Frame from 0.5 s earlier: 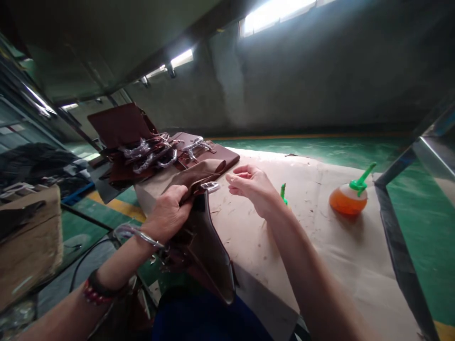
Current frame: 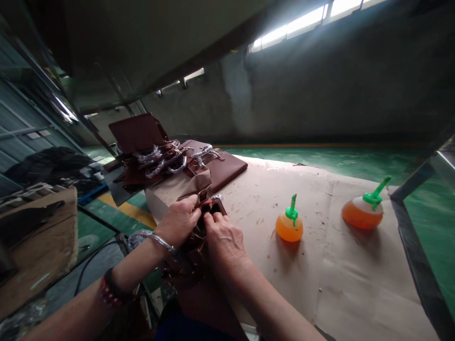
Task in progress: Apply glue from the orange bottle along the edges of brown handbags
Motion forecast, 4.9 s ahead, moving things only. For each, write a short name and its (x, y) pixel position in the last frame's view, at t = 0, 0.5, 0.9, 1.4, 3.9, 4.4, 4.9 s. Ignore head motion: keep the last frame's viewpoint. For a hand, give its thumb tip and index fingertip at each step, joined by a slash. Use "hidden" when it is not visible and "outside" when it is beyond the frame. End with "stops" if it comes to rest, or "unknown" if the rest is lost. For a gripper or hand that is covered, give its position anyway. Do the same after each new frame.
brown leather handbag: (198, 265) (189, 268) (192, 259) (205, 248) (182, 238) (193, 240) (199, 244)
left hand: (200, 207)/(203, 208) (200, 209)/(200, 206) (209, 200)/(215, 198) (242, 202)/(245, 201) unknown
right hand: (211, 225)/(204, 217) (219, 218)/(207, 207) (229, 220)/(221, 203) (242, 227)/(241, 210) (192, 202)/(199, 201) (203, 193)/(207, 189) unknown

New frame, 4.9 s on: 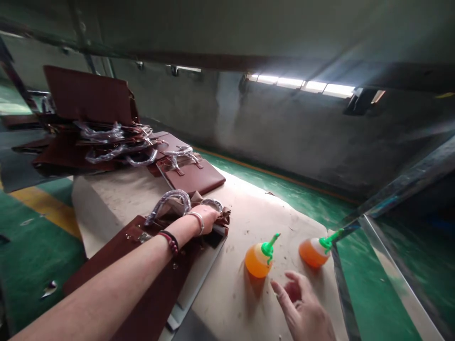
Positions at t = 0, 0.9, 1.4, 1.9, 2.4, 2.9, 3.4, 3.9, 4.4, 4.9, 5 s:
brown leather handbag: (146, 275) (156, 291) (162, 279) (167, 267) (151, 293) (150, 286) (148, 289) (147, 292) stops
orange glue bottle with green nozzle: (258, 260) (268, 259) (255, 261) (269, 244) (261, 242) (256, 237) (253, 239) (257, 238) (253, 240) (251, 244) (251, 243)

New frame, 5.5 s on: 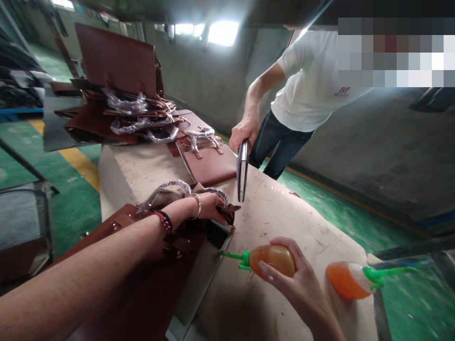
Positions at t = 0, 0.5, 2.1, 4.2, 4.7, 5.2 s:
orange glue bottle with green nozzle: (272, 262) (273, 260) (273, 258) (267, 271) (265, 276) (262, 281)
left hand: (225, 226)/(224, 217) (226, 227)/(222, 218) (231, 208)/(224, 212) unknown
right hand: (262, 260)/(271, 246) (263, 256)/(272, 245) (264, 250)/(273, 243) (257, 264)/(264, 252) (253, 272)/(260, 256) (252, 280)/(258, 260)

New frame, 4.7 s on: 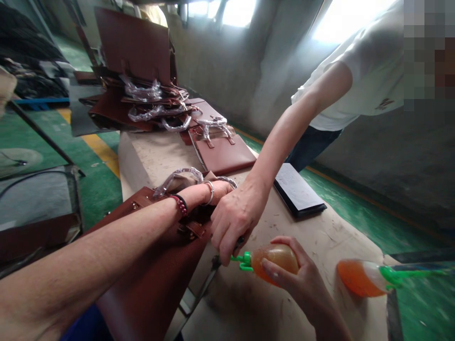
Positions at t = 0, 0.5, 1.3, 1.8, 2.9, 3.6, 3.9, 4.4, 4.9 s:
brown leather handbag: hidden hidden (160, 262) (161, 263) (168, 267) (171, 268) (166, 270) (164, 264) (159, 259)
orange glue bottle with green nozzle: (274, 264) (271, 268) (278, 263) (273, 268) (263, 292) (261, 299) (259, 304) (267, 313) (274, 314)
right hand: (263, 259)/(270, 246) (261, 266)/(267, 249) (269, 258)/(277, 246) (262, 264)/(270, 252) (251, 292)/(261, 271) (248, 296)/(260, 275) (246, 300)/(256, 278) (256, 305)/(267, 281) (266, 302)/(273, 278)

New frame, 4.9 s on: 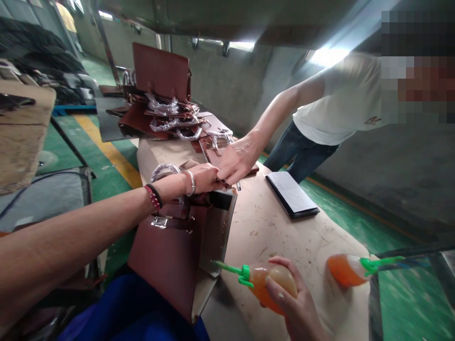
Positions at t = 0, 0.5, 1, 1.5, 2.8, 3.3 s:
brown leather handbag: (179, 244) (168, 248) (182, 223) (184, 230) (202, 218) (200, 225)
orange glue bottle with green nozzle: (272, 286) (278, 274) (284, 273) (265, 281) (271, 276) (277, 269)
left hand: (226, 187)/(220, 186) (219, 191)/(217, 188) (232, 182)/(230, 182) (233, 188)/(232, 184) (248, 185)/(246, 187) (246, 190)/(245, 190)
right hand: (267, 273)/(271, 263) (285, 261)/(274, 250) (287, 259)/(280, 248) (258, 270)/(268, 260) (265, 267)/(275, 259) (273, 256)/(281, 254)

